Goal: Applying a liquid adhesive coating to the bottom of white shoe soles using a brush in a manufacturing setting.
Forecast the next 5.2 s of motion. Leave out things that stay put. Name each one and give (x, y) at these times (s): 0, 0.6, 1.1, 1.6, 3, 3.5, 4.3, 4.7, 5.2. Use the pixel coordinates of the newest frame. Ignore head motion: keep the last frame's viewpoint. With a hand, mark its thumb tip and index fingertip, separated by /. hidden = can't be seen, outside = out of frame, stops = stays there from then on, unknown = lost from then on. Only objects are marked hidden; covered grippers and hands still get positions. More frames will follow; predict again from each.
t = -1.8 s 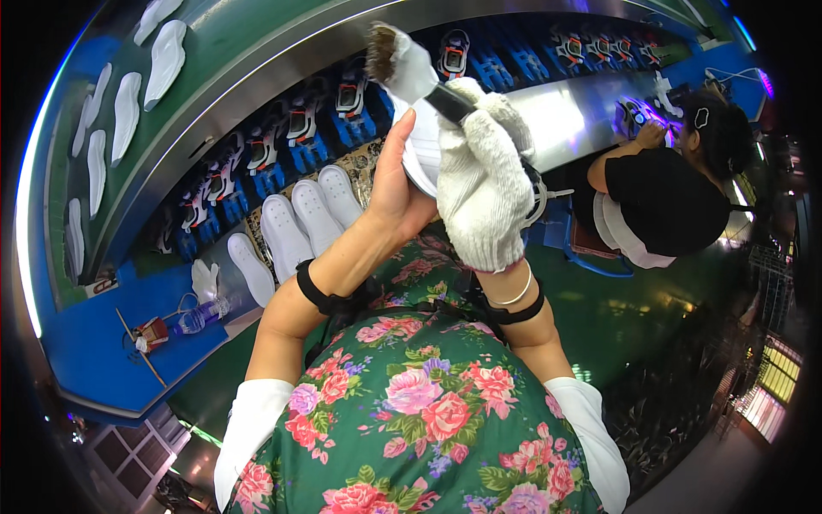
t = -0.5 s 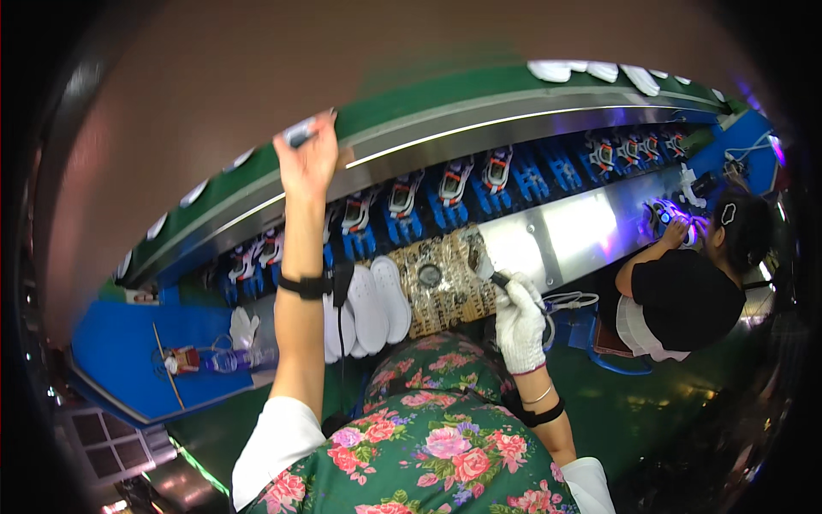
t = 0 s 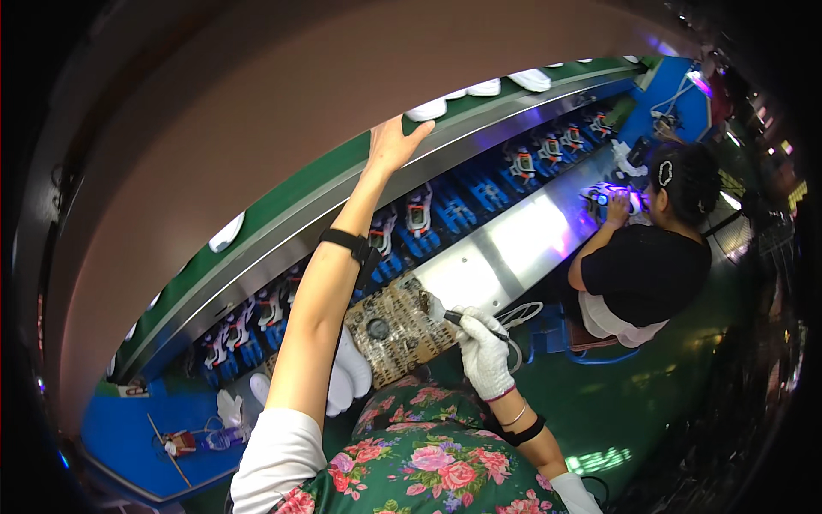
adhesive brush with black handle: (455, 317) (460, 300) (402, 312) (381, 283) (370, 341) (387, 351) (390, 375) (430, 320) (431, 331)
white shoe sole: (426, 109) (307, 221) (381, 321) (385, 317) (357, 311) (352, 312) (392, 320) stops
left hand: (429, 129)/(410, 98) (308, 257)/(302, 223) (328, 316)/(382, 304) (340, 311)/(391, 289) (307, 301)/(374, 290) (299, 301)/(370, 290) (342, 282)/(408, 302) (376, 305)/(406, 298) (348, 321)/(395, 307)
right hand: (467, 323)/(467, 314) (476, 308)/(477, 299) (416, 324)/(412, 306) (392, 330)/(379, 312) (390, 371)/(380, 362) (405, 380)/(396, 370) (409, 400)/(398, 396) (439, 332)/(435, 321) (441, 348)/(437, 335)

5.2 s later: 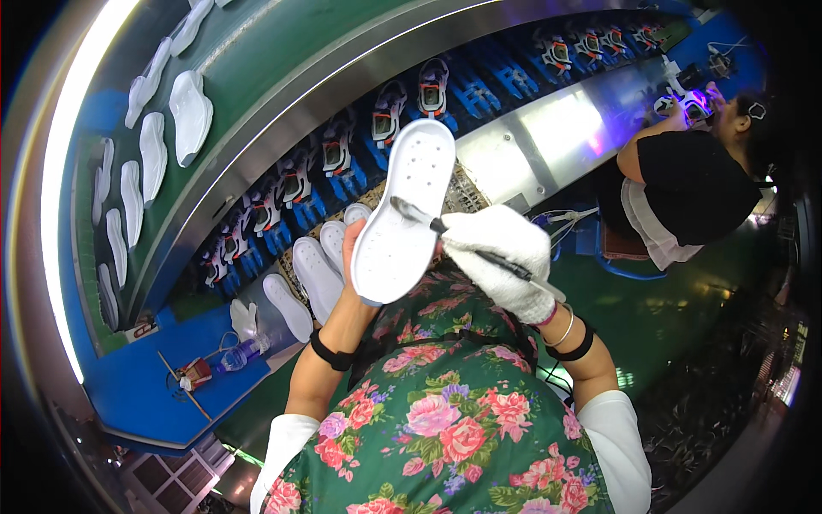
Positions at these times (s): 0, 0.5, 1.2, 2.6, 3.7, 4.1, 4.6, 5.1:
adhesive brush with black handle: (446, 229) (433, 157) (432, 175) (435, 248) (454, 252) (491, 130) (491, 180) (503, 201)
white shoe sole: (405, 212) (425, 200) (399, 172) (397, 148) (436, 139) (449, 173) (252, 68) (237, 55)
left hand: (346, 216)/(403, 196) (381, 204)/(437, 190) (351, 182)/(417, 150) (344, 151)/(427, 131) (390, 129)/(459, 129) (406, 163)/(460, 160) (200, 108)/(270, 51) outside
right hand: (458, 251)/(454, 235) (457, 216)/(438, 187) (450, 216)/(442, 195) (459, 270)/(455, 262) (472, 253)/(470, 244) (505, 168)/(497, 153) (505, 186)/(502, 171) (514, 205)/(510, 193)

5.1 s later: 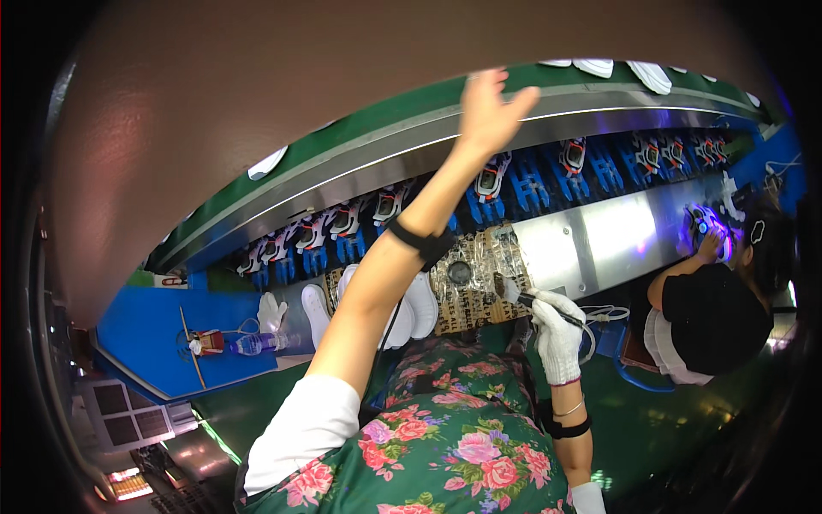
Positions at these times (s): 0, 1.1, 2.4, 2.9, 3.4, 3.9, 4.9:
adhesive brush with black handle: (529, 301) (531, 267) (472, 274) (490, 293) (474, 319) (479, 343) (524, 301)
white shoe sole: (556, 62) (457, 262) (456, 265) (449, 254) (454, 245) (464, 246) (486, 283)
left hand: (538, 93)/(507, 51) (437, 265)/(475, 258) (415, 244)/(470, 240) (395, 232)/(472, 236) (396, 222)/(472, 224) (411, 208)/(491, 228) (475, 263)/(504, 259)
right hand: (538, 307)/(539, 296) (545, 280)/(546, 260) (485, 312)/(480, 297) (497, 321)/(498, 308) (485, 343)/(483, 338) (485, 359)/(486, 349) (531, 315)/(531, 305)

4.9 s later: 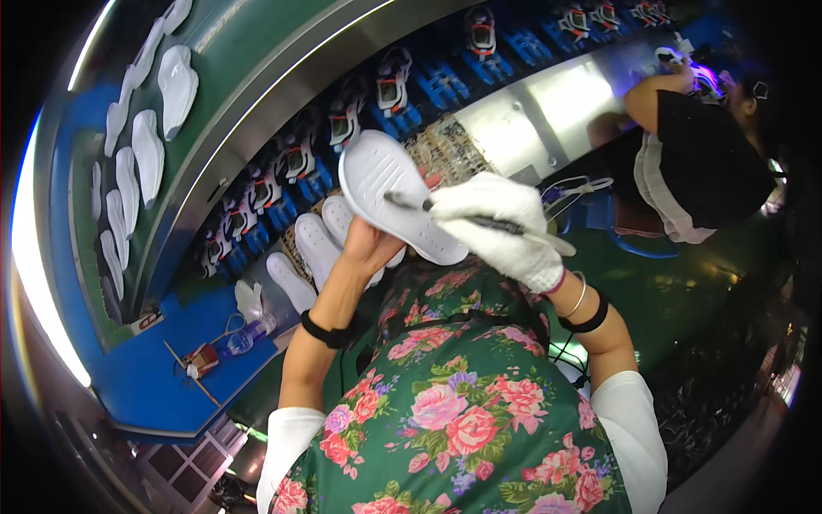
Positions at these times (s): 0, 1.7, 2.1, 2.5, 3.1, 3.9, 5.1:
adhesive brush with black handle: (437, 208) (422, 165) (434, 186) (456, 197) (442, 229) (449, 238) (465, 130)
white shoe sole: (399, 199) (416, 163) (400, 146) (391, 134) (394, 131) (432, 124) (433, 152)
left hand: (381, 182)/(417, 165) (372, 178)/(436, 160) (355, 161)/(423, 131) (342, 146)/(418, 116) (335, 141)/(419, 115) (358, 137)/(450, 116) (375, 161)/(436, 149)
right hand: (452, 221)/(447, 210) (451, 211)/(441, 191) (459, 205)/(454, 192) (459, 217)/(452, 200) (463, 244)/(459, 230) (477, 257)/(470, 247) (488, 169)/(476, 153)

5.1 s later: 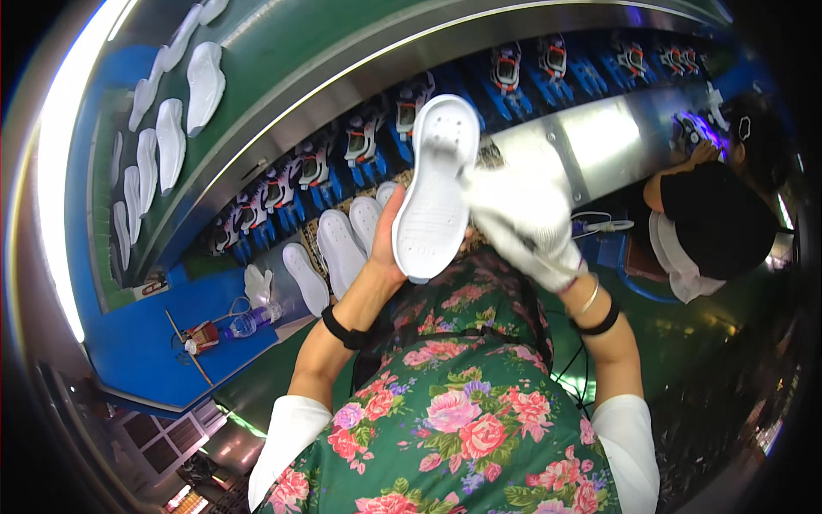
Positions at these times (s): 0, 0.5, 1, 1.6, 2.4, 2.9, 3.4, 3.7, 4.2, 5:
adhesive brush with black handle: (465, 175) (481, 208) (510, 225) (537, 225) (488, 163) (439, 200) (466, 170) (472, 189) (456, 232) (460, 280)
white shoe sole: (435, 188) (266, 44) (267, 30) stops
white shoe sole: hidden outside outside outside (452, 187) (450, 190) (435, 190) (431, 189) (427, 168) (440, 167)
left hand: (383, 186)/(443, 180) (224, 87)/(288, 38) outside (365, 21)/(346, 15) (387, 174)/(467, 155) (392, 183)/(470, 160) (374, 180)/(429, 151) (355, 183)/(423, 148) (359, 165)/(455, 164) (368, 140)/(465, 149)
right hand: (483, 215)/(471, 200) (495, 218)/(494, 203) (521, 229)/(519, 217) (547, 228)/(546, 216) (507, 189)/(509, 165) (473, 224)/(460, 201) (479, 216)/(473, 197) (487, 231)/(482, 213) (477, 267)/(471, 256) (479, 302)/(471, 290)

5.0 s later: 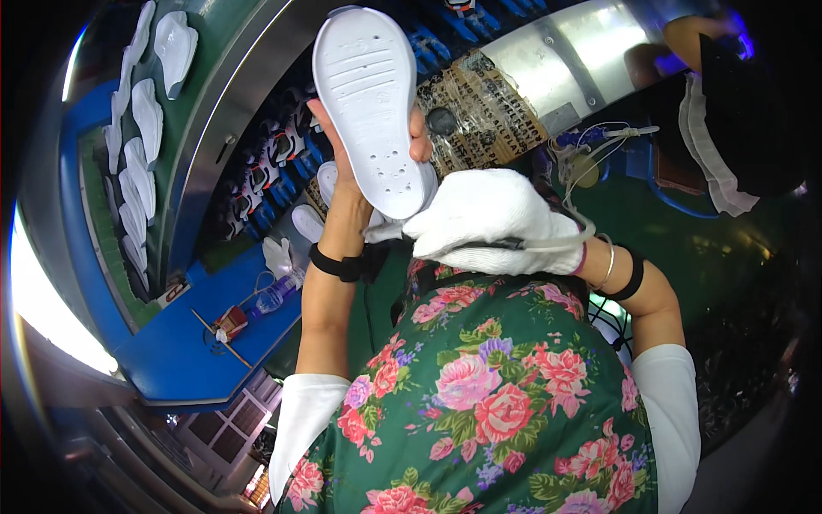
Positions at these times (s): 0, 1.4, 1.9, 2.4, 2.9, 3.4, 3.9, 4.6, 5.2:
adhesive brush with black handle: (417, 234) (474, 124) (455, 55) (452, 98) (475, 92) (463, 118) (484, 131) (491, 140) (522, 123)
white shoe sole: (372, 113) (424, 115) (449, 112) (439, 97) (409, 73) (407, 51) (410, 48) (447, 46) (463, 46)
left hand: (296, 108)/(407, 82) (374, 133)/(438, 97) (405, 121)/(467, 100) (396, 113)/(470, 84) (363, 87)/(443, 46) (351, 73)/(449, 34) (352, 67)/(443, 35) (382, 47)/(466, 28) (406, 37)/(478, 30)
right hand: (445, 254)/(429, 244) (496, 152)/(490, 133) (489, 132)/(463, 89) (489, 149)/(473, 124) (499, 133)/(493, 112) (491, 159)/(480, 143) (505, 169)/(496, 153) (513, 170)/(510, 158) (543, 144)/(540, 126)

